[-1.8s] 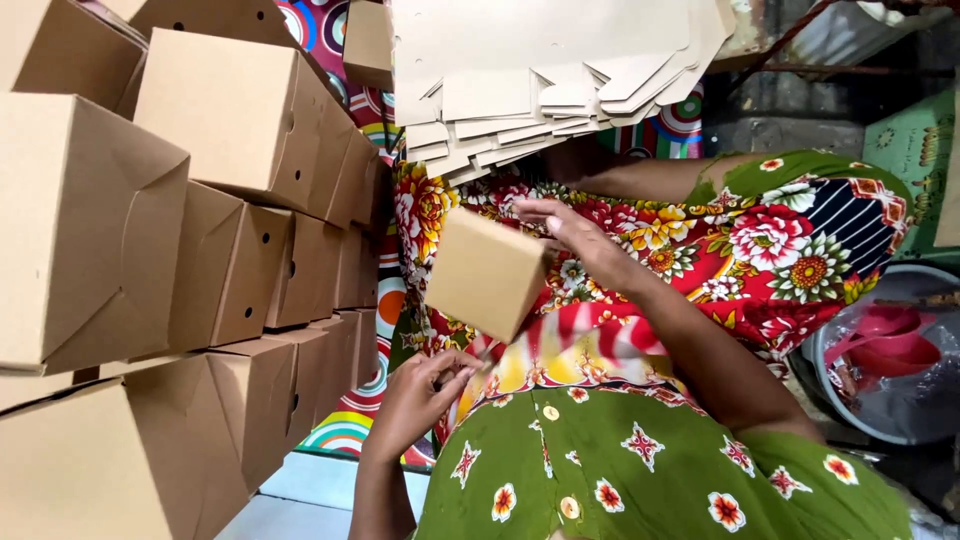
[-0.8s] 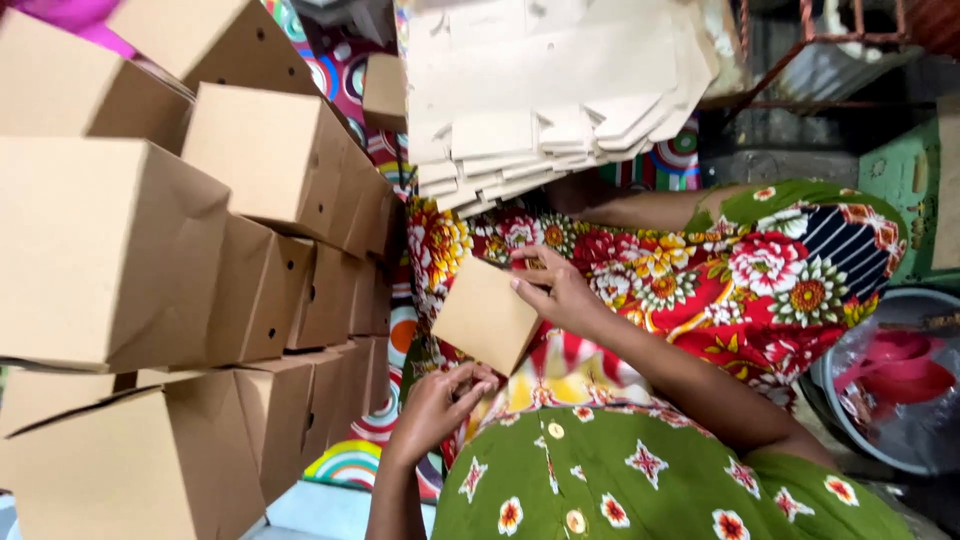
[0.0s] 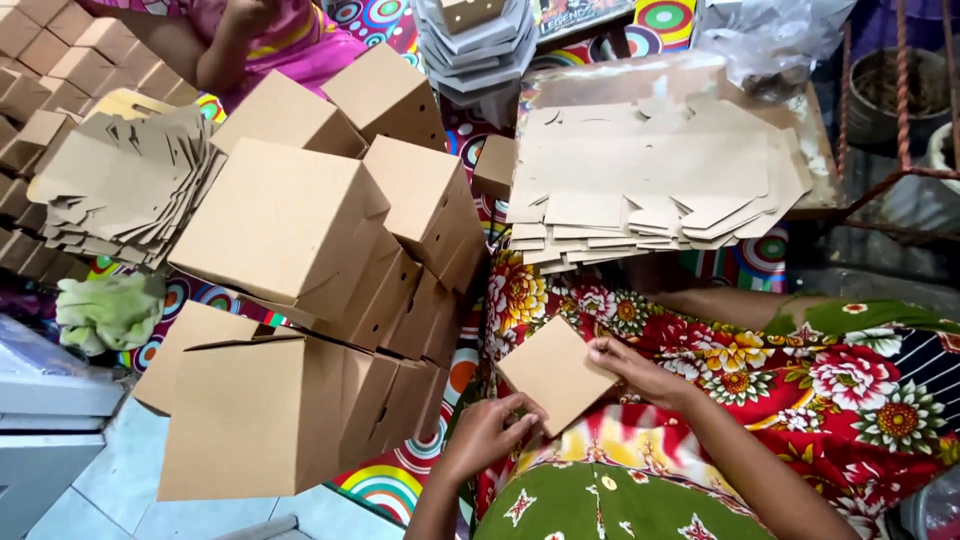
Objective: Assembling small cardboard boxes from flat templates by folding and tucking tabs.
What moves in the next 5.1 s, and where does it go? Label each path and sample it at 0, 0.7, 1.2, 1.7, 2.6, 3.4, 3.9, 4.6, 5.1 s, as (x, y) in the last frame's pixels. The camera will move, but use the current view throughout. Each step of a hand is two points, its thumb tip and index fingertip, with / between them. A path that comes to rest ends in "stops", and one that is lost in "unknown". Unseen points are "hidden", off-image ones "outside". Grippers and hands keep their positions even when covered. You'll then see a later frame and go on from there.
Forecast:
small brown cardboard box: (558, 374) (599, 395) (578, 400) (581, 396) (389, 152) (412, 192) stops
cardboard box template: (654, 165) (654, 165) (654, 165) (654, 165) (654, 165) (641, 160) (646, 169) (653, 155) (657, 132)
left hand: (534, 418)/(543, 415) (537, 422)/(526, 373) (537, 424)/(512, 362) (532, 443)/(512, 362) (534, 437)/(544, 387) (561, 427)/(572, 381) (573, 422)/(587, 387) (572, 425)/(586, 398) (576, 420)/(588, 396)
right hand: (593, 362)/(586, 362) (612, 380)/(600, 362) (596, 390)/(580, 373) (618, 435)/(607, 335) (430, 144)/(457, 124) (620, 237)/(614, 203) (637, 231)/(636, 211) (695, 145)/(682, 132) (707, 153)/(690, 136)

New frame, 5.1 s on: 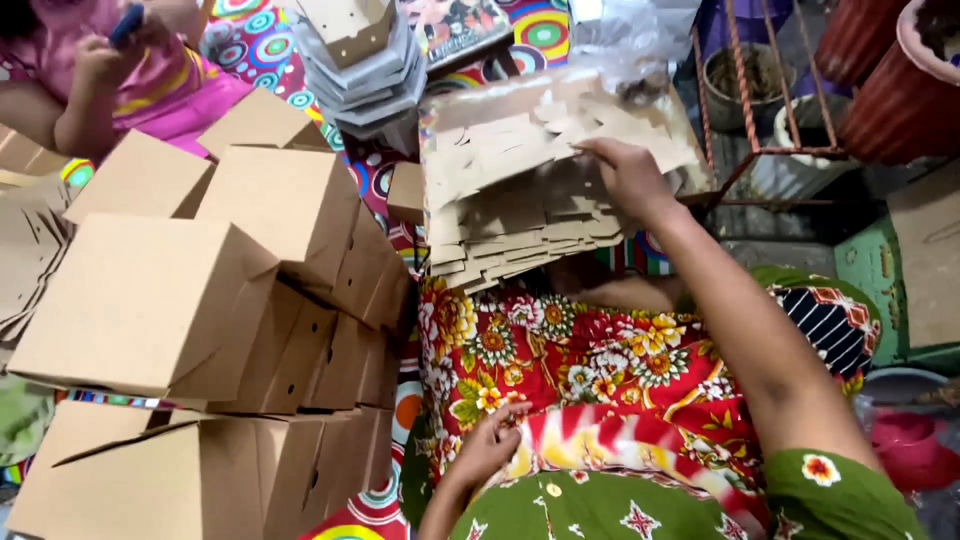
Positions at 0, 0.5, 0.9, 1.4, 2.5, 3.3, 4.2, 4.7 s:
cardboard box template: (547, 144) (525, 411) (515, 406) (514, 405) (525, 390) (533, 385) (546, 384) (529, 397)
left hand: (522, 433)/(531, 406) (533, 476)/(537, 458) (493, 473)/(505, 452) (453, 470)/(458, 465) (479, 440)/(465, 418) (490, 442)/(478, 405) (489, 456)/(495, 454) (485, 457)/(481, 468)
right hand: (594, 158)/(577, 145) (609, 431)/(591, 438) (547, 419)/(547, 422) (541, 412)/(524, 396) (522, 416)/(500, 387) (532, 421)/(524, 422) (527, 438)/(528, 443) (670, 448)/(647, 429)

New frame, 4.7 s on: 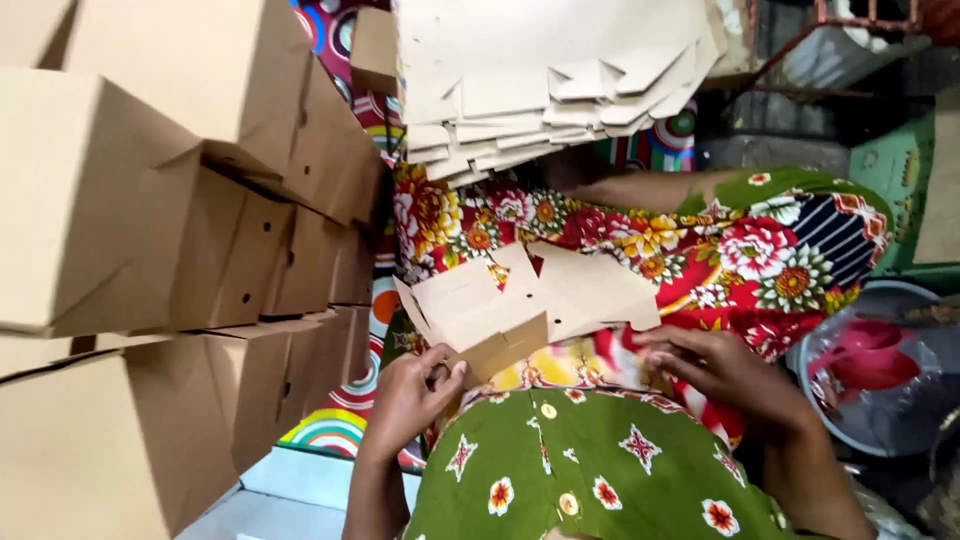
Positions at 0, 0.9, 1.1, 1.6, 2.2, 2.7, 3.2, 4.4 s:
cardboard box template: (513, 310) (497, 301) (492, 289) (487, 285) (535, 248) (503, 296) (485, 310) (487, 302)
left hand: (461, 368)/(457, 376) (452, 364)/(449, 373) (459, 364)/(452, 370) (470, 366)/(469, 362) (445, 362)/(439, 318) (461, 374)/(471, 359) (486, 380)/(487, 366) (454, 356)/(462, 343)
right hand: (656, 365)/(633, 345) (538, 322)/(532, 298) (519, 318)/(511, 307) (530, 336)/(515, 335) (624, 249)/(614, 281) (538, 241)/(511, 269) (543, 372)/(504, 329) (531, 358)/(511, 352)

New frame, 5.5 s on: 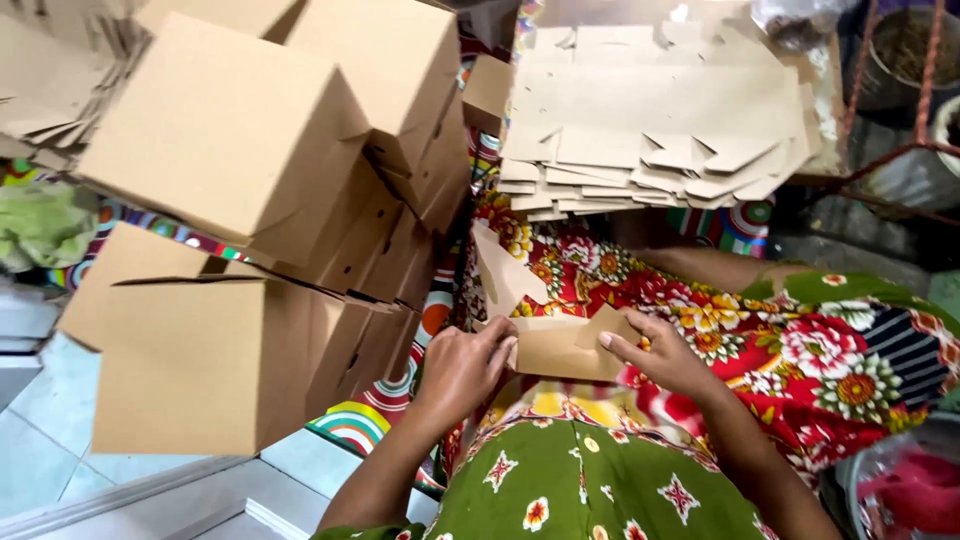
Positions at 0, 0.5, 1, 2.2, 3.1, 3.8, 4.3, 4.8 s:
cardboard box template: (555, 333) (555, 342) (562, 338) (533, 333) (539, 329) (537, 336) (549, 337) (552, 342)
left hand: (509, 348)/(510, 337) (523, 339)/(527, 334) (531, 345)/(530, 336) (515, 360)/(514, 350) (523, 369)/(518, 358) (528, 372)/(517, 384) (533, 368)/(520, 368) (519, 373)/(527, 345)
right hand: (620, 343)/(616, 335) (584, 373)/(582, 339) (588, 359)/(572, 318) (562, 371)/(557, 353) (570, 376)/(550, 351) (567, 376)/(545, 359) (570, 376)/(553, 360) (572, 377)/(556, 362)

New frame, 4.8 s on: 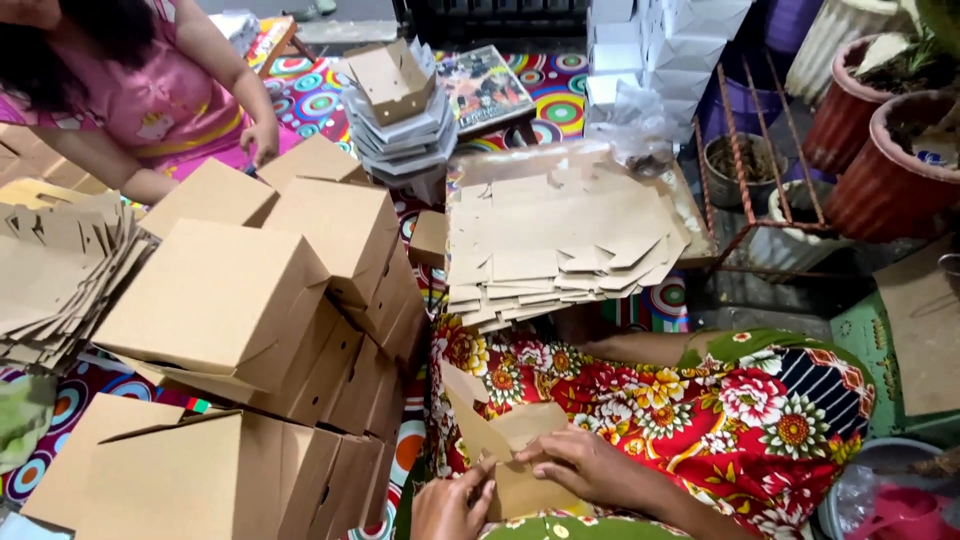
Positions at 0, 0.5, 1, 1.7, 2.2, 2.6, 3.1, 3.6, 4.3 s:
cardboard box template: (513, 444) (513, 445) (507, 421) (523, 435) (538, 443) (545, 455) (527, 409) (505, 443) (499, 437)
left hand: (491, 485)/(494, 454) (481, 491)/(496, 448) (493, 491)/(497, 463) (488, 496)/(501, 457) (491, 494)/(500, 443) (492, 488)/(501, 465) (467, 462)/(452, 408) (458, 499)/(445, 421) (463, 498)/(446, 426)
right hand: (534, 473)/(518, 462) (534, 471)/(515, 457) (511, 475)/(486, 456) (522, 367)/(532, 370) (564, 404)/(544, 372) (580, 438)/(562, 424) (571, 415)/(545, 381) (512, 429)/(494, 417) (536, 425)/(530, 416)

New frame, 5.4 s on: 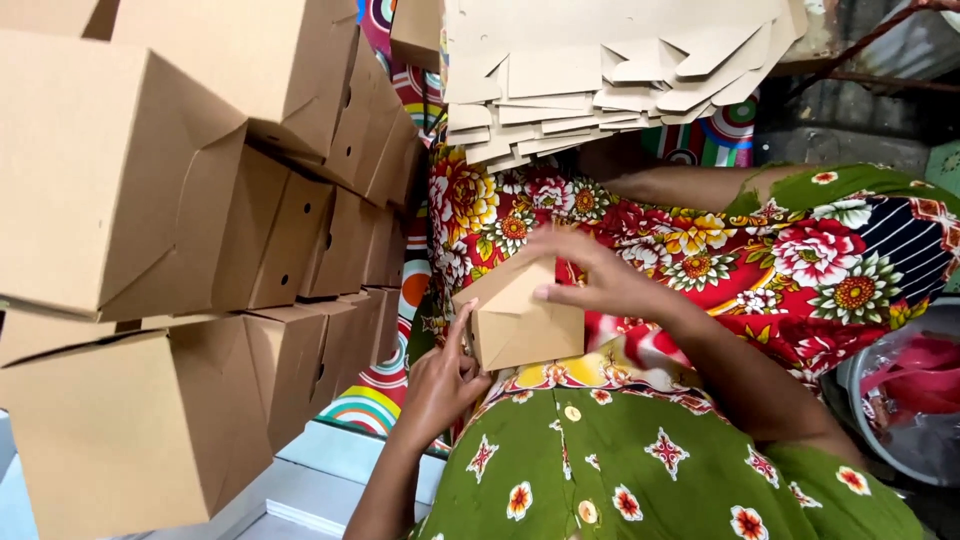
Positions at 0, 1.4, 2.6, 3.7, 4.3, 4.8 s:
cardboard box template: (522, 312) (536, 329) (543, 324) outside outside outside
left hand: (480, 376)/(464, 304) (506, 361)/(485, 291) (505, 353)/(488, 284) (528, 348)/(517, 291) (535, 343)/(545, 303) (534, 340)/(548, 311)
right hand: (540, 292)/(521, 255) (585, 319)/(576, 298) (594, 279)/(576, 309) outside outside outside

